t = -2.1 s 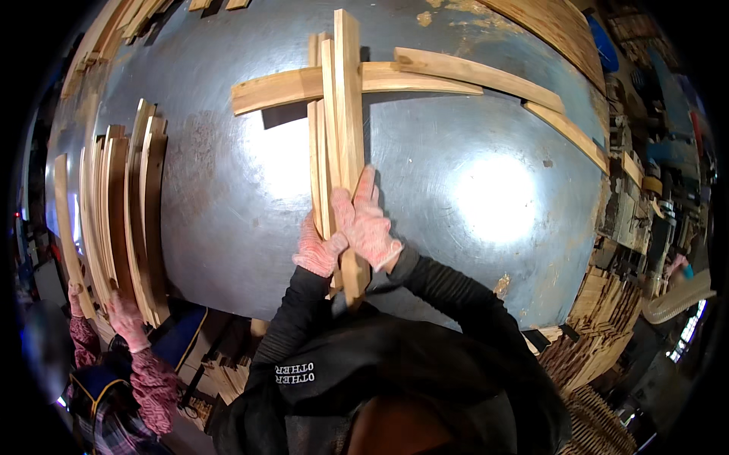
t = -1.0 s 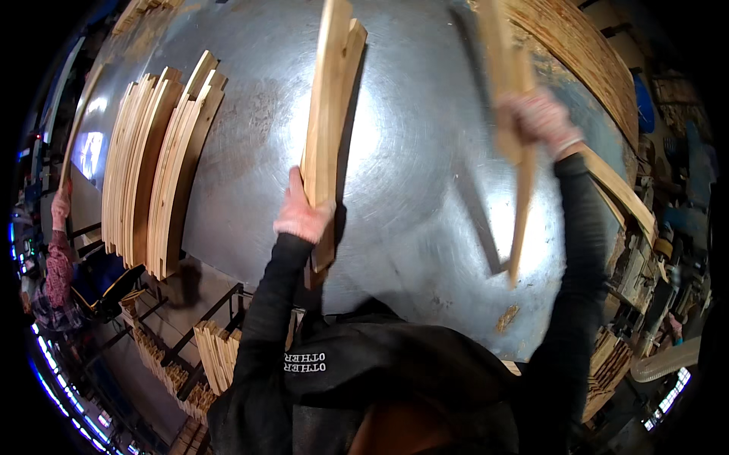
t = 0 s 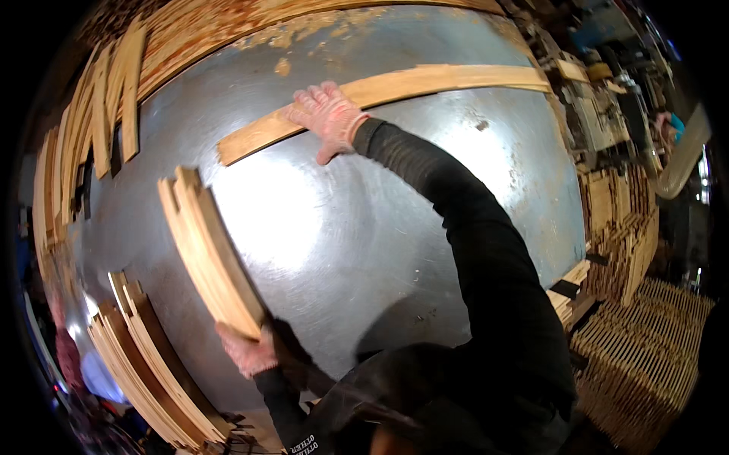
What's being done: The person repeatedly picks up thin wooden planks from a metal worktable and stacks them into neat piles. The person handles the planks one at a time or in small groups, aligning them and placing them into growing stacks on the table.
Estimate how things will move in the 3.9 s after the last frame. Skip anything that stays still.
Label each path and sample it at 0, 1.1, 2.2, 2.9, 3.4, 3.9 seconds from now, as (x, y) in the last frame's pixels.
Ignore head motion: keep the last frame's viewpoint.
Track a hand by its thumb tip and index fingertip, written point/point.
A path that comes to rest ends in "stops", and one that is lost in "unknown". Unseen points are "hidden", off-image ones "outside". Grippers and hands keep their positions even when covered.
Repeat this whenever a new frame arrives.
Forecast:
bundle of pale wooden planks: (214, 259) (226, 315) stops
pale wooden plank: (226, 253) (222, 287) (222, 287) (222, 287) (222, 287) hidden
smooth tan wooden plank: (364, 93) (481, 73) (320, 310) (306, 291) (278, 326) (289, 274)
smooth pale wooden plank: hidden (527, 70) (405, 190) (349, 279) (314, 273) (268, 236)
yellowish wooden plank: hidden hidden hidden (533, 106) (533, 106) (376, 96)
left hand: (260, 330)/(216, 323) (459, 93)/(454, 87) (342, 282)/(346, 275) (322, 255)/(290, 261) (293, 294)/(280, 289) (306, 298)/(295, 279)
right hand: (310, 149)/(287, 105) (467, 77)/(486, 86) (414, 250)/(448, 211) (374, 306)/(371, 297) (337, 305)/(339, 270) (378, 124)/(372, 75)

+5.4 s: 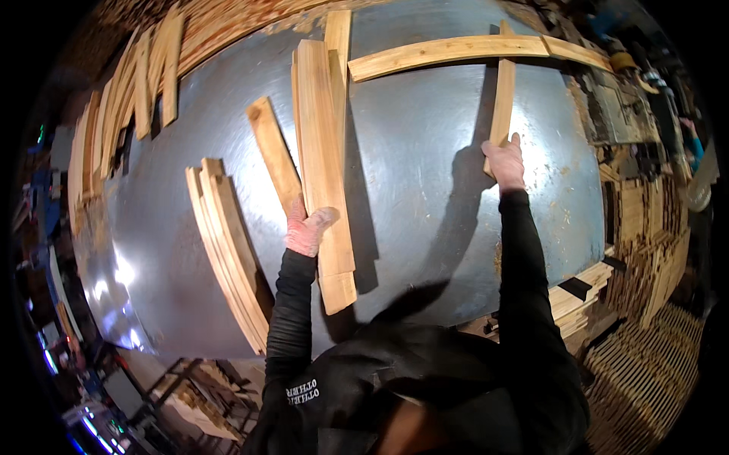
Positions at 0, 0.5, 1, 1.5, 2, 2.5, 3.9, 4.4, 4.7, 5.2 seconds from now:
smooth tan wooden plank: (322, 176) (196, 237) (235, 192) (157, 251) (153, 260) (144, 278) stops
smooth pale wooden plank: (319, 159) (181, 236) (199, 201) (133, 248) (144, 265) (152, 276) (152, 276) (152, 276) hidden hidden
tan wooden plank: (502, 108) (394, 234) (163, 239) (125, 286) (144, 260) (156, 272) (156, 272) (156, 272) hidden hidden
wooden plank with knot at end: (279, 159) (279, 159) (279, 159) (279, 159) (279, 159) (280, 200) (242, 252) (162, 247) (139, 285) (158, 263)
yellowish wooden plank: (338, 63) (338, 63) (338, 63) (271, 114) (265, 124) (280, 139) (248, 209) (239, 238) stops
yellowish plank with small knots: (450, 50) (450, 50) (450, 50) (450, 50) (450, 50) (450, 50) (450, 50) (450, 50) (450, 50) (355, 96)
left hand: (324, 212)/(313, 191) (192, 276)/(186, 254) (193, 264)/(210, 239) (145, 298)/(141, 284) (165, 278)/(135, 280) (336, 251)/(292, 229) (275, 302)/(232, 294) (187, 287)/(169, 287) (173, 316)/(154, 330) (322, 230)/(296, 196)
right hand: (484, 147)/(509, 139) (486, 323)/(475, 311) (203, 289)/(202, 238) (275, 159)/(296, 127) (305, 186)/(313, 153) (337, 184)/(331, 177) (298, 299)/(296, 265) (298, 244)/(291, 214) (275, 231)/(256, 205) (361, 111)/(372, 76)

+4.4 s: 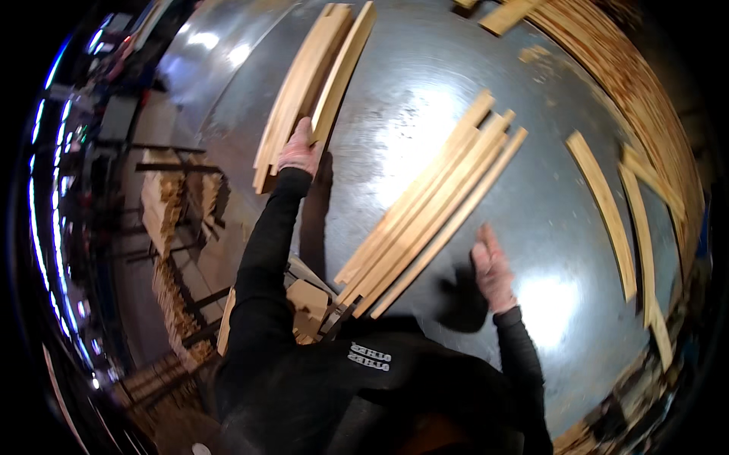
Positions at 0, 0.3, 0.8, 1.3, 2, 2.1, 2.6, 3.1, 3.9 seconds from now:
wooden plank with knot at end: (339, 85) (272, 82) (321, 93) (321, 93) (321, 93) (321, 93) (321, 93) hidden hidden
yellowish plank with small knots: (607, 210) (607, 210) (592, 221) (600, 271) (610, 283) (579, 262) (512, 238) (468, 204) (445, 198)
bunch of knotty wooden planks: (640, 239) (640, 239) (640, 239) (622, 311) (628, 305) (588, 288) (519, 253) (472, 208) (446, 224)
pale wooden plank: hidden hidden (641, 156) (641, 156) (602, 234) (590, 251) (515, 232) (465, 201) (438, 193)
golden brown wooden plank: hidden hidden hidden (671, 326) (671, 326) (671, 326) (671, 326) (633, 268) (521, 314)
left hand: (320, 143)/(302, 120) (272, 144)/(235, 131) (491, 265)/(506, 224) (596, 137)/(612, 107) (575, 261)/(568, 262) (564, 291)/(558, 268) (478, 308)/(479, 270) (409, 287)/(406, 248) (531, 298)/(525, 296)
right hand: (473, 255)/(491, 230) (472, 227)/(486, 195) (588, 239)/(612, 231) (591, 328)/(613, 312) (589, 313)/(594, 297) (549, 294)/(551, 284) (500, 265)/(502, 254) (601, 244)/(626, 219) (480, 354)/(488, 337)

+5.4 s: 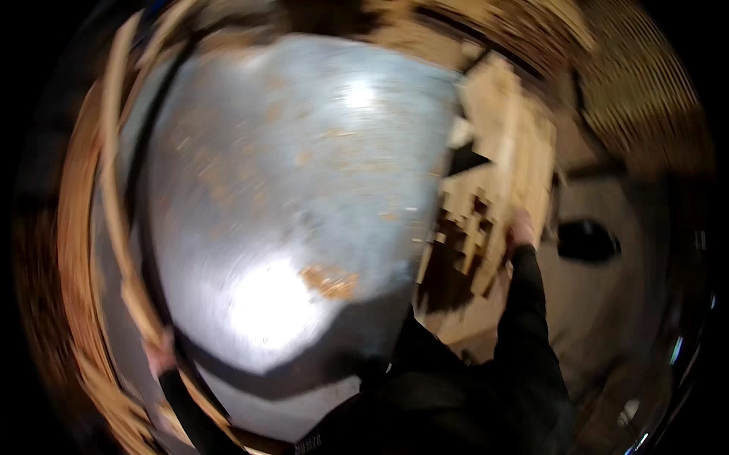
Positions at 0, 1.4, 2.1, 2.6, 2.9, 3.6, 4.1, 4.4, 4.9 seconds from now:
striped wooden plank: (148, 324) (283, 361) (209, 370) (174, 346) (174, 346) hidden hidden hidden hidden
wavy-grained wooden plank: hidden (240, 295) (215, 363) (179, 340) (179, 340) hidden hidden hidden hidden
knotty pale wooden plank: hidden hidden (190, 120) (231, 182) (222, 184) (249, 230) (277, 355) (270, 346) (269, 346)
smooth pinkish wooden plank: hidden hidden (187, 146) (187, 146) (187, 146) (303, 260) (290, 349) (278, 337) (277, 350)
pair of yellowish wooden planks: hidden hidden hidden (231, 21) (231, 21) (230, 118) (277, 255) (283, 254) (265, 326)
left hand: (169, 322)/(155, 320) (233, 321)/(247, 309) (257, 363)/(232, 378) (254, 308)/(190, 312) (265, 268)/(225, 259) (315, 298)/(260, 291) (284, 378)/(293, 344) (252, 363)/(265, 331) (253, 356)/(257, 352)
right hand: (525, 207)/(523, 205) (347, 282)/(338, 284) (203, 134)/(159, 116) (225, 169)/(208, 174) (230, 84)/(185, 69) (275, 208)/(251, 224) (313, 272)/(280, 227) (267, 267)/(250, 212) (262, 329)/(251, 319)

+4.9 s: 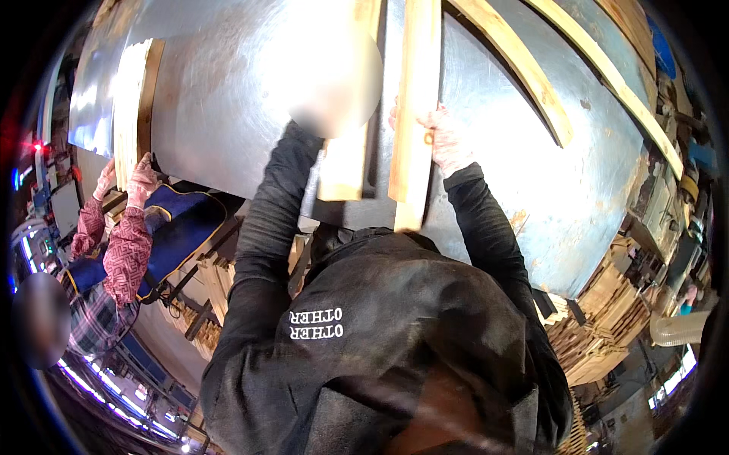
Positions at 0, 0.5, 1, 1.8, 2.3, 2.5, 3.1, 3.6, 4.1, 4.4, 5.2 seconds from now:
knotty pale wooden plank: (347, 97) (334, 50) (335, 35) (325, 60) (325, 60) (328, 46) (315, 66) (315, 66) (315, 66) (315, 66) (338, 19)
smooth pinkish wooden plank: (345, 108) (315, 59) (237, 39) (234, 37) (230, 5) (230, 5) hidden hidden hidden hidden hidden
pair of yellowish wooden planks: (416, 114) (455, 58) (447, 60) (416, 80) (416, 80) (416, 80) (375, 109) (259, 88) (296, 82) (290, 44) (304, 36)
yellowish wooden plank: (518, 63) (518, 63) (518, 63) outside (239, 20) (240, 20) hidden hidden hidden hidden hidden
pale plank with small knots: hidden hidden (600, 63) (600, 63) outside (510, 13) (463, 65) (430, 76) (371, 27) outside (482, 5)
left hand: (342, 83)/(339, 84) (298, 128)/(301, 117) (337, 94)/(302, 68) (234, 102)/(221, 97) (285, 90)/(246, 66) (374, 113)/(334, 73) (385, 64)/(364, 54) (259, 56)/(254, 57) (303, 49)/(295, 43) (281, 77)/(287, 64) (336, 117)/(292, 83)
right hand: (417, 112)/(409, 90) (448, 76)/(459, 50) (462, 102)/(474, 62) (325, 47)/(309, 33) (457, 23)/(506, 19) (489, 56)/(522, 43) (451, 120)/(485, 92) (408, 136)/(440, 104) (361, 59)/(379, 29) (322, 49)/(357, 12) (462, 76)/(498, 61)

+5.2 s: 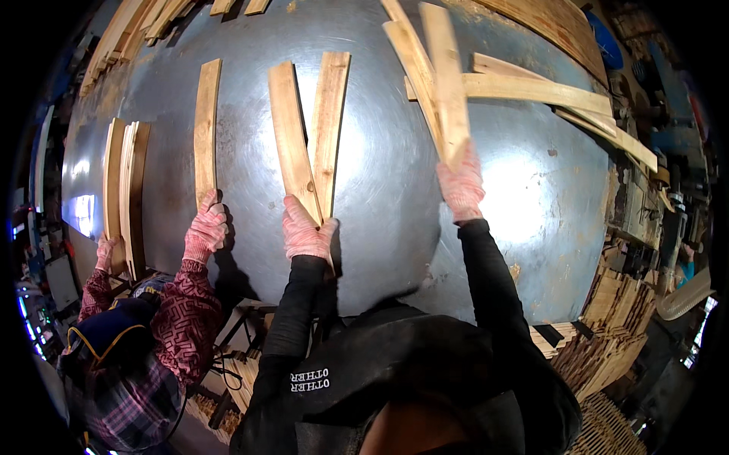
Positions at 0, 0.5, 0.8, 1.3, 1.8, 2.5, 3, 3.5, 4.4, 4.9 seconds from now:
knotty pale wooden plank: (328, 136) (312, 179) (280, 172) (280, 174) hidden hidden hidden hidden hidden hidden
pair of yellowish wooden planks: (294, 148) (299, 174) (273, 169) (266, 158) hidden hidden hidden hidden hidden hidden
pale plank with small knots: (448, 85) (332, 188) (296, 190) (287, 183) hidden hidden hidden hidden hidden hidden
notched narrow wooden plank: (416, 74) (416, 74) (340, 86) (548, 228) (518, 383) hidden hidden hidden hidden hidden
long yellowish wooden plank: (518, 89) (518, 89) (518, 89) (518, 89) (518, 89) (518, 89) (518, 89) (307, 70) (342, 174) (343, 230)
pinkish knotty wooden plank: hidden (456, 45) (456, 45) (456, 45) (456, 45) (456, 45) (456, 45) (456, 45) (340, 150) (319, 153)
pair of pale wooden planks: hidden hidden hidden hidden hidden (536, 88) (448, 89) (430, 144) (413, 126) (419, 167)
left hand: (334, 224)/(290, 196) (327, 223)/(330, 213) (297, 239)/(277, 225) (265, 197)/(260, 175) (387, 287)/(392, 248) (492, 169)/(501, 121) (460, 110)/(466, 94) (304, 100)/(314, 57) (324, 144)/(329, 141) (340, 162)/(327, 152)
right hand: (440, 165)/(469, 141) (344, 249)/(350, 211) (368, 153)/(388, 118) (501, 295)/(511, 287) (489, 376)/(489, 378) (545, 363)/(554, 361) (559, 106)/(571, 82) (388, 83)/(390, 27) (443, 188)/(471, 147) (414, 187)/(417, 170)

